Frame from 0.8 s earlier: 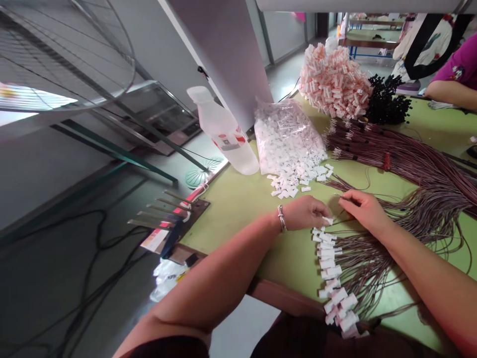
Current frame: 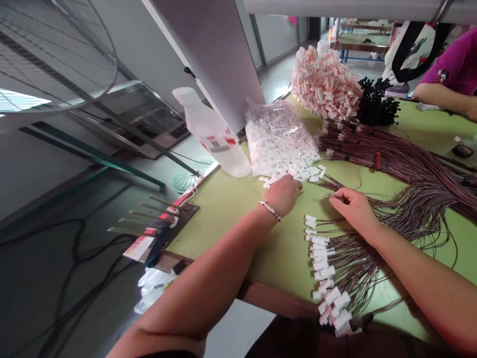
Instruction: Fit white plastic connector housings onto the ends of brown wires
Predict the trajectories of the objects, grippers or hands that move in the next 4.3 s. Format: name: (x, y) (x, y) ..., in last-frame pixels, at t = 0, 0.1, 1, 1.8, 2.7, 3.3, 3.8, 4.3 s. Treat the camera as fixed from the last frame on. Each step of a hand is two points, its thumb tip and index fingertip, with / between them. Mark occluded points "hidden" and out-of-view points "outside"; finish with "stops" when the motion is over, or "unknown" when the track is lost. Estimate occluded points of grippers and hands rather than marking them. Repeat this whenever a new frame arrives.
white connector housing: hidden hidden (318, 198) (319, 199) (326, 206) (326, 207) (311, 217) (311, 217)
brown wire: (332, 197) (334, 194) (332, 200) (331, 200) (333, 206) (333, 206) (329, 220) (329, 220)
left hand: (300, 189)/(301, 191) (298, 188)/(298, 192) (318, 203)/(326, 195) (320, 200)/(321, 195) (328, 207)/(327, 205) (329, 207)/(327, 206) (314, 187)/(314, 192) (312, 179)/(318, 179)
right hand: (331, 199)/(334, 203) (331, 199)/(333, 204) (333, 202)/(334, 207) (334, 203)/(335, 207) (329, 207)/(332, 213) (331, 208)/(333, 214) (334, 195)/(334, 194) (339, 195)/(339, 196)

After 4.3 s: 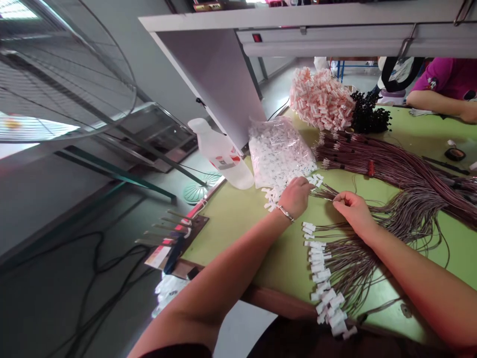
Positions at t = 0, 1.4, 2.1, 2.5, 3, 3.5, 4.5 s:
white connector housing: hidden (318, 204) (320, 208) (323, 209) (323, 211) (321, 217) (315, 230)
brown wire: (333, 200) (329, 207) (330, 210) (330, 210) (331, 211) (330, 232) (328, 231)
bunch of brown wires: hidden hidden hidden hidden (329, 194) (329, 194) (318, 201)
left hand: (308, 189)/(315, 188) (320, 205)/(319, 203) (322, 207)/(321, 206) (326, 210)/(324, 208) (326, 213)/(324, 211) (322, 241)/(317, 241) (296, 196)/(301, 196)
right hand: (333, 203)/(333, 204) (332, 208)/(332, 214) (333, 210)/(333, 215) (329, 210)/(330, 216) (327, 213)/(327, 219) (330, 198)/(333, 190) (319, 203)/(320, 202)

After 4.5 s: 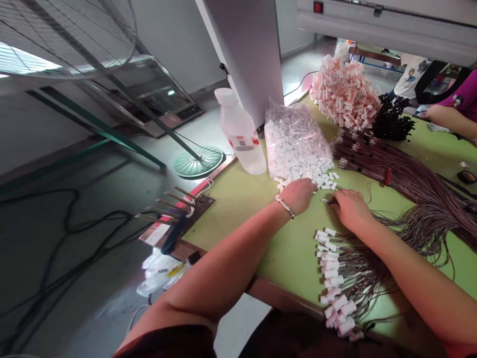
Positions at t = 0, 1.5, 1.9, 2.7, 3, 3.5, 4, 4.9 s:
white connector housing: hidden (333, 202) (333, 199) (340, 209) (338, 203) (336, 207) (335, 210) (331, 219)
bunch of brown wires: (332, 202) (348, 201) (349, 203) (347, 210) (349, 206) (348, 208) (346, 210) (349, 199)
left hand: (311, 192)/(315, 194) (332, 200)/(331, 201) (331, 201)/(334, 198) (339, 208)/(338, 207) (338, 213)/(341, 197) (336, 212)/(338, 209) (337, 215)/(337, 214) (334, 196)/(332, 194)
right hand: (333, 204)/(334, 203) (342, 204)/(344, 208) (345, 206)/(346, 210) (341, 211)/(342, 216) (343, 207)/(345, 211) (342, 210)/(343, 216) (342, 212)/(340, 216) (347, 203)/(346, 207)

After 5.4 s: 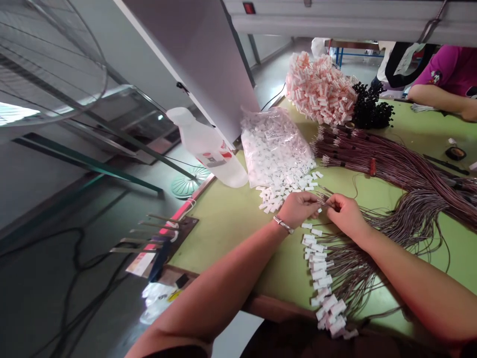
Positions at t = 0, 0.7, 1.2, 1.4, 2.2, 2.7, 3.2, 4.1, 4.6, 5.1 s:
white connector housing: (319, 210) (314, 199) (313, 201) (314, 201) (317, 204) (318, 207) (316, 203) (319, 206) stops
left hand: (323, 206)/(322, 206) (314, 200)/(313, 195) (315, 203)/(315, 196) (316, 204)/(316, 197) (320, 208)/(321, 202) (325, 208)/(322, 207) (321, 204)/(317, 203) (324, 206)/(319, 205) (322, 208)/(318, 206) (322, 212)/(323, 208)

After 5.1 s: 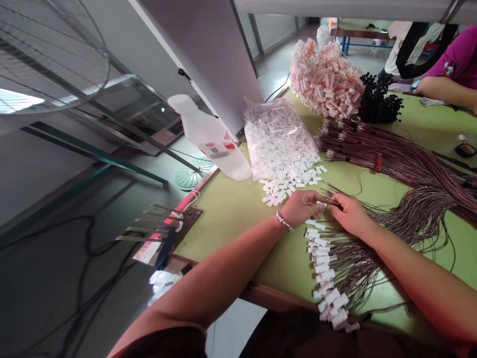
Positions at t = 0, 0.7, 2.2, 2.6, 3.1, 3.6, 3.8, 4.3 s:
left hand: (326, 207)/(328, 203) (323, 200)/(318, 198) (324, 207)/(319, 205) (330, 207)/(322, 204) (326, 206)/(321, 206) (325, 200)/(320, 199) (325, 203)/(321, 201) (329, 204)/(324, 203)

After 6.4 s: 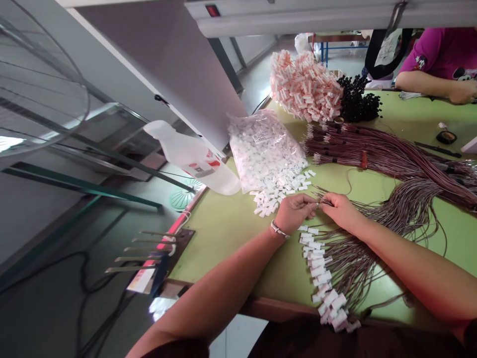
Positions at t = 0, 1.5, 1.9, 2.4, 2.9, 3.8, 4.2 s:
white connector housing: (317, 205) (315, 207) (314, 206) (302, 233) stops
white connector housing: hidden hidden hidden (302, 188) (303, 198) (313, 201) (313, 202)
left hand: (318, 206)/(316, 206) (318, 207)/(314, 208) (315, 206)/(313, 207) (303, 191)/(307, 189) (302, 193)/(305, 195) (312, 203)/(308, 201) (313, 205)/(309, 202)
right hand: (318, 206)/(322, 210) (317, 208)/(323, 214) (318, 208)/(322, 214) (319, 196)/(319, 195) (322, 199)/(324, 202) (323, 203)/(323, 206) (323, 203)/(324, 207)

